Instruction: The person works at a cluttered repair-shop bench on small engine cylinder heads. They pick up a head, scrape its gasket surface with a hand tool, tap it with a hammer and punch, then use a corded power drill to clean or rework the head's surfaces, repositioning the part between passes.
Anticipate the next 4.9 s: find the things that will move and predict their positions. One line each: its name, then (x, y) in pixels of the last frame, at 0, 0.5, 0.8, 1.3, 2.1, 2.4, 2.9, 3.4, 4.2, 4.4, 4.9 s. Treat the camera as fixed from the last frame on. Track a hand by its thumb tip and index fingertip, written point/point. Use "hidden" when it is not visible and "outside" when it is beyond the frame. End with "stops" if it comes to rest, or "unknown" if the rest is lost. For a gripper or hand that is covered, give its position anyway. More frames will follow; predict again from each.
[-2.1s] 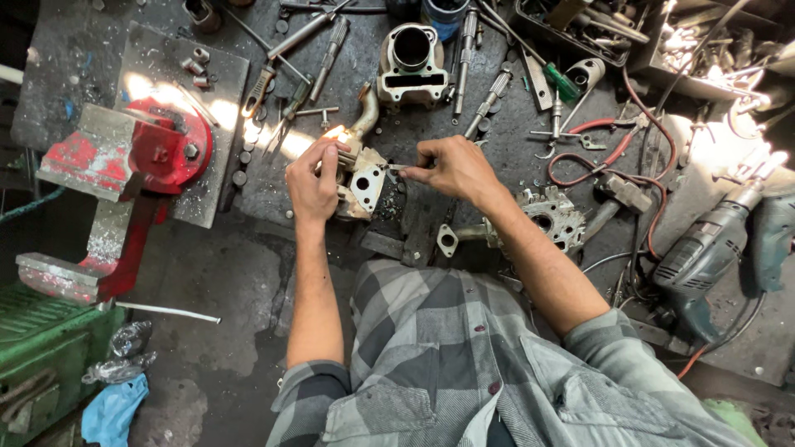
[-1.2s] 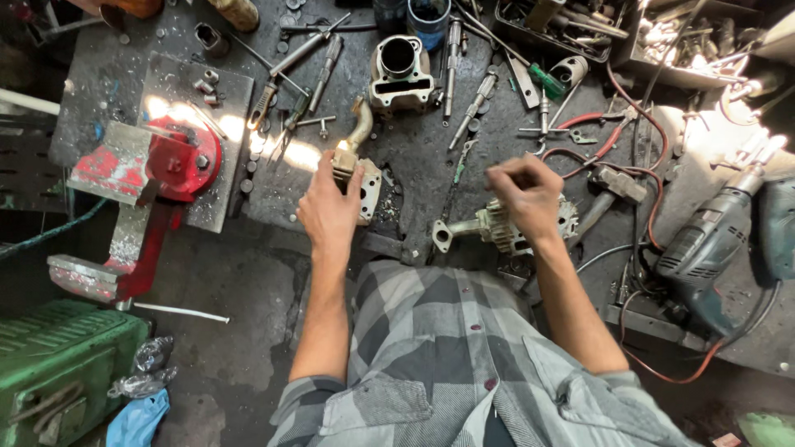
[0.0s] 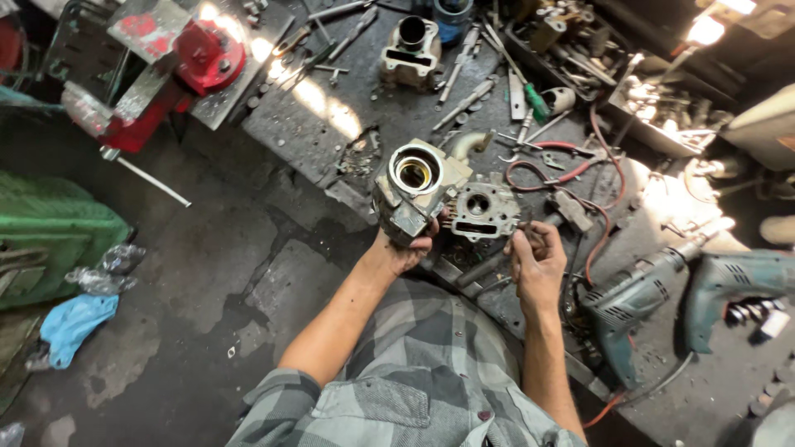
cylinder head with long curved intake pipe: (414, 189) (425, 123) (409, 109) (399, 128) (389, 125) (392, 175) (403, 191) (423, 185) (439, 174) (433, 178) (433, 179)
cylinder head with short flanged pipe: (481, 209) (481, 209) (481, 209) (473, 211) (478, 233) stops
long green-handled screwdriver: (529, 91) (529, 91) (529, 91) (529, 91) (529, 91) (529, 91) (513, 66) (649, 143) (504, 135) (510, 149) (507, 136)
yellow-handled scraper blade: (524, 240) (551, 261) (539, 251) (541, 251) (561, 261) (621, 230) stops
left hand: (406, 196)/(431, 196) (447, 169)/(475, 173) (401, 152)/(393, 142) (432, 200)/(409, 175) (431, 143)/(434, 145) (364, 218)/(370, 218) (386, 206)/(380, 206) (406, 192)/(386, 174) (430, 174)/(394, 152) (422, 182)/(390, 157) (418, 182)/(389, 156)
right hand: (517, 235)/(523, 227) (542, 259)/(544, 253) (532, 248)/(534, 244) (529, 240)/(538, 235) (581, 233)/(606, 218) (577, 177)/(593, 162) (525, 93)/(519, 63) (634, 116)/(629, 119) (543, 93)/(521, 116) (566, 111)/(539, 132) (542, 106)/(515, 136)

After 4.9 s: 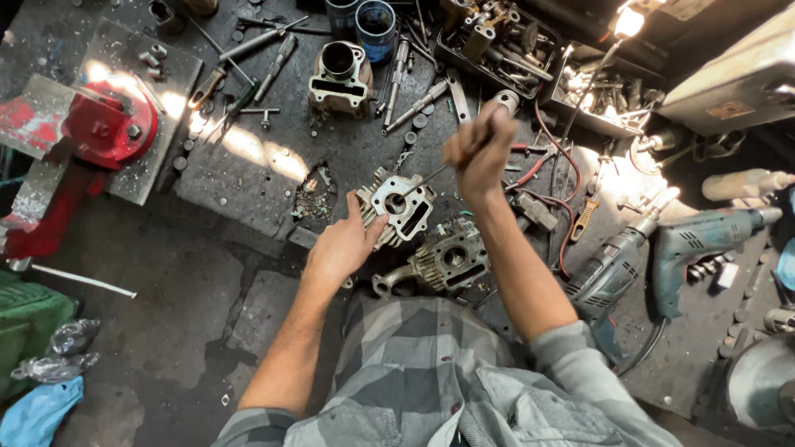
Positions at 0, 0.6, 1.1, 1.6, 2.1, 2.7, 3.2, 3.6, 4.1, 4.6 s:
cylinder head with long curved intake pipe: (396, 207) (387, 225) (392, 226) (394, 225) (394, 222) (392, 217) (396, 222) (397, 222) (404, 227) (407, 221)
long green-handled screwdriver: (462, 155) (482, 236) (414, 213) (397, 176) (366, 240) (399, 232) (442, 179) (393, 251) (426, 209) (473, 179)
left hand: (382, 217)/(345, 192) (372, 236)/(339, 201) (394, 266)/(349, 212) (393, 264)/(353, 216) (392, 260)/(356, 216) (393, 260)/(355, 211) (393, 265)/(357, 215) (394, 266)/(357, 216) (399, 270)/(367, 223) (402, 263)/(369, 210)
right hand: (494, 130)/(472, 160) (526, 248)/(512, 257) (429, 202)/(434, 232) (352, 167)/(373, 193) (307, 271)/(338, 258) (357, 236)/(392, 247) (443, 139)/(444, 190) (402, 244)/(424, 274) (421, 195)/(448, 223) (498, 144)/(477, 174)

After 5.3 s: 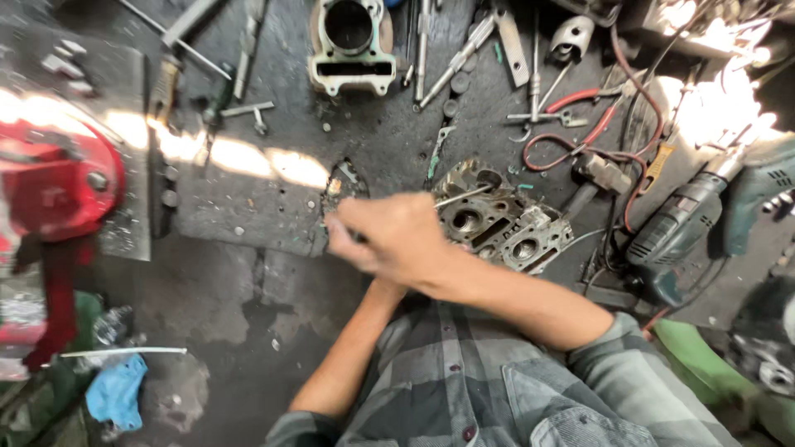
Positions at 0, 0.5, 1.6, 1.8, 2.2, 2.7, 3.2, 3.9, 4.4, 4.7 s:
cylinder head with long curved intake pipe: (472, 207) (444, 206) (454, 204) (458, 213) (491, 270) (513, 282) stops
long green-handled screwdriver: (416, 211) (430, 120) (752, 340) (754, 332) (756, 387) (684, 389) (694, 379) (744, 435) (746, 418) outside
left hand: (454, 251)/(422, 204) (454, 235)/(410, 177) (477, 229)/(498, 151) (483, 238)/(511, 161) (479, 307)/(477, 207) (494, 316)/(509, 232) (498, 313)/(511, 235) (493, 320)/(512, 251) stops
right hand: (354, 217)/(365, 224) (404, 113)/(401, 106) (776, 349)/(780, 341) outside outside (648, 367)/(700, 387) outside outside outside outside

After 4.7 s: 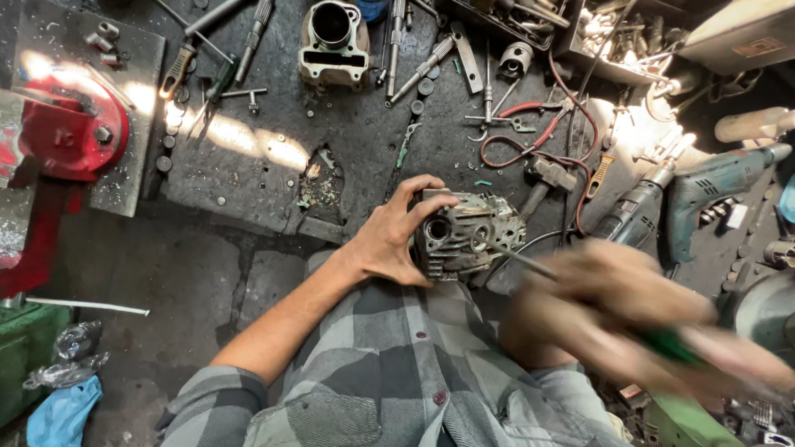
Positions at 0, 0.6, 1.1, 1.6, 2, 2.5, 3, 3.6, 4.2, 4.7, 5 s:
cylinder head with long curved intake pipe: (452, 236) (460, 237) (432, 223) (405, 215) (409, 219) (407, 218) (406, 223) (405, 222) (394, 217) (380, 212) (393, 204)
long green-handled screwdriver: (590, 296) (541, 294) (502, 260) (564, 271) (565, 289) (544, 273) (463, 232) (482, 246) (454, 234) (406, 221) (570, 247)
left hand: (434, 279)/(452, 197) (442, 277)/(460, 201) (426, 267)/(438, 179) (406, 237)/(394, 175) (412, 241)/(373, 162) (415, 241)/(374, 168) (415, 248)/(378, 173) (409, 251)/(376, 175) (396, 246)/(372, 162) (392, 236)/(369, 152) (377, 225)/(387, 139)
right hand: (662, 350)/(641, 304) (535, 305)/(543, 296) (532, 295)/(527, 267) (588, 314)/(622, 277) (555, 300)/(564, 293) (540, 292)/(540, 279) (485, 263)/(483, 247) (517, 292)/(493, 272) (454, 254)/(453, 250) (412, 245)/(424, 248) (600, 272)/(631, 274)

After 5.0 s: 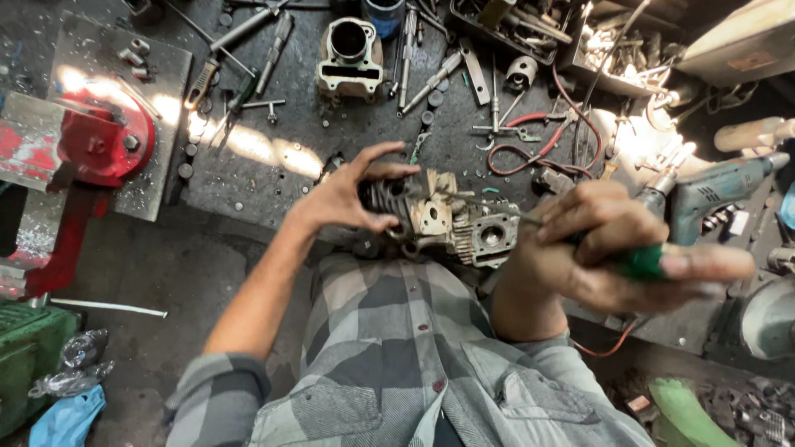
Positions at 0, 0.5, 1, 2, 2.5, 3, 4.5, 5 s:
cylinder head with long curved intake pipe: (407, 209) (394, 146) (405, 128) (368, 183) (375, 172) (390, 177) (414, 204) (415, 200)
long green-handled screwdriver: (584, 241) (562, 209) (485, 110) (399, 92) (372, 101) (389, 112) (442, 185) (495, 200)
left hand: (392, 229)/(403, 147) (351, 162)/(344, 119) (434, 145)/(418, 102) (394, 195)/(368, 129) (388, 196)/(367, 134) (402, 198)/(384, 137) (410, 234)/(408, 170) (413, 223)/(413, 165)
right hand: (612, 263)/(641, 264) (641, 235)/(598, 226) (576, 131)/(535, 129) (418, 83)/(424, 127) (388, 93)/(391, 131) (400, 113)/(407, 136) (456, 202)/(452, 221) (546, 217)/(529, 239)

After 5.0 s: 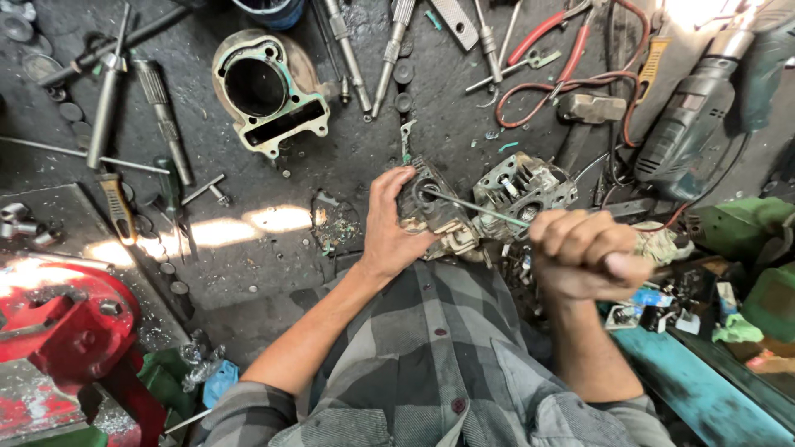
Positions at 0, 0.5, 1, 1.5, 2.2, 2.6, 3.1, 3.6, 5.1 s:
cylinder head with long curved intake pipe: (432, 209) (423, 212) (433, 140) (429, 117) (433, 128) (427, 133) (405, 188) (383, 188) (416, 174)
long green-handled screwdriver: (547, 232) (619, 264) (668, 276) (552, 182) (557, 96) (505, 178) (481, 28) (406, 55) (406, 55)
dark grey corded power drill: (686, 124) (686, 124) (686, 124) (686, 124) (686, 124) (686, 124) (686, 124) (686, 124) (619, 217)
left hand: (439, 229)/(414, 172) (428, 216)/(403, 167) (391, 136)/(375, 96) (428, 172)/(369, 129) (429, 181)/(364, 147) (432, 181)/(369, 152) (402, 235)/(364, 195) (394, 238)/(356, 203) (272, 175)/(289, 141)
right hand: (629, 272)/(601, 273) (739, 322)/(689, 309) (791, 338)/(735, 320) (617, 233)/(595, 232) (653, 130)/(586, 137) (616, 158)/(582, 187) (514, 5)/(497, 48) (552, 89)/(549, 71) (670, 285)/(673, 238)

